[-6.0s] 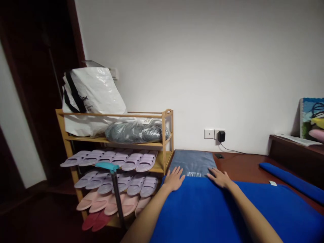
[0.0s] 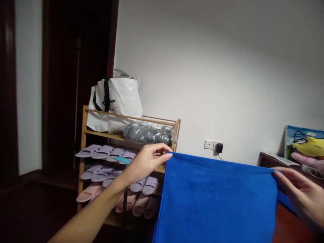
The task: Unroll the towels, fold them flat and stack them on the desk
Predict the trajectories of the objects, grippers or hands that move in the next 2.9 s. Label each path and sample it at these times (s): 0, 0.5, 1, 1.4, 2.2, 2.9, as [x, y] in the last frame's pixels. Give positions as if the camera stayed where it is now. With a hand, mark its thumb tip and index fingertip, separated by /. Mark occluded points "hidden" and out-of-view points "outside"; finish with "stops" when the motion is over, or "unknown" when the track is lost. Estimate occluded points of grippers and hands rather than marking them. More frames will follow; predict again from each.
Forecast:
blue towel: [218, 202] [198, 207] [194, 199] [194, 210] [198, 229] outside
left hand: [174, 155]/[173, 157] [172, 169]/[173, 171] [173, 174]/[176, 175] [183, 181]/[182, 175] [184, 194]/[183, 184] [184, 220]/[183, 204]
right hand: [271, 177]/[268, 172] [223, 174]/[224, 178] [213, 180]/[215, 181] [205, 185]/[205, 179] [210, 197]/[209, 189] [217, 225]/[215, 210]

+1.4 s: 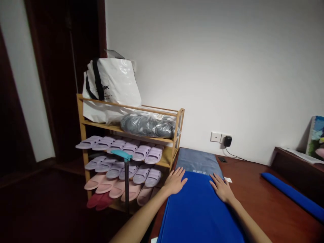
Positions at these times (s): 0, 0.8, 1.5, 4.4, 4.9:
blue towel: [198, 209] [203, 233] outside outside [247, 242]
left hand: [187, 178]/[186, 170] [188, 193]/[187, 182] [187, 227]/[186, 206] [161, 170]/[161, 169] [171, 153]/[167, 155]
right hand: [211, 182]/[210, 175] [217, 198]/[215, 187] [226, 233]/[224, 213] unknown

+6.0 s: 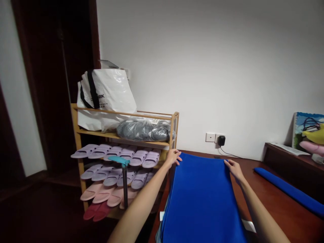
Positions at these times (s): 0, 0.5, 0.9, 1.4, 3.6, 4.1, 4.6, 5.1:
blue towel: [202, 199] [201, 195] [198, 192] [205, 207] hidden hidden [202, 211] [200, 204]
left hand: [183, 153]/[182, 153] [190, 167]/[189, 162] [194, 173]/[192, 167] [198, 204]/[197, 187] unknown
right hand: [224, 160]/[225, 164] [214, 168]/[215, 166] [208, 176]/[208, 170] [212, 202]/[211, 188] unknown

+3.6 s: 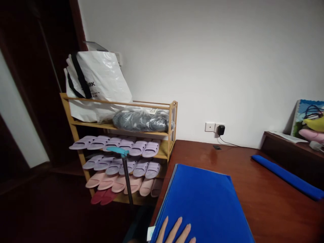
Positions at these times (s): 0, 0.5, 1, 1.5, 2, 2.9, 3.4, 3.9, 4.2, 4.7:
blue towel: hidden hidden [200, 195] [199, 189] [196, 174] [196, 170] [196, 170] [194, 169] [194, 170] [194, 167]

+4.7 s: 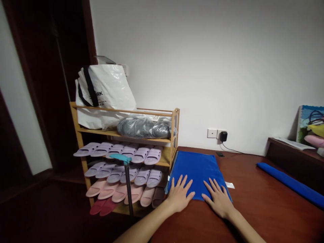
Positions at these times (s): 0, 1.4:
blue towel: [197, 174] [198, 164]
left hand: [194, 191]/[193, 179] [194, 173]/[192, 165]
right hand: [203, 194]/[204, 180] [212, 164]/[213, 160]

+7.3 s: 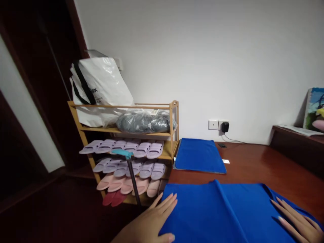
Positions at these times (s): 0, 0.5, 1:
blue towel: [233, 213] [235, 211] [240, 229]
left hand: [170, 239]/[180, 201] [189, 217]/[190, 193] [186, 209]/[189, 189]

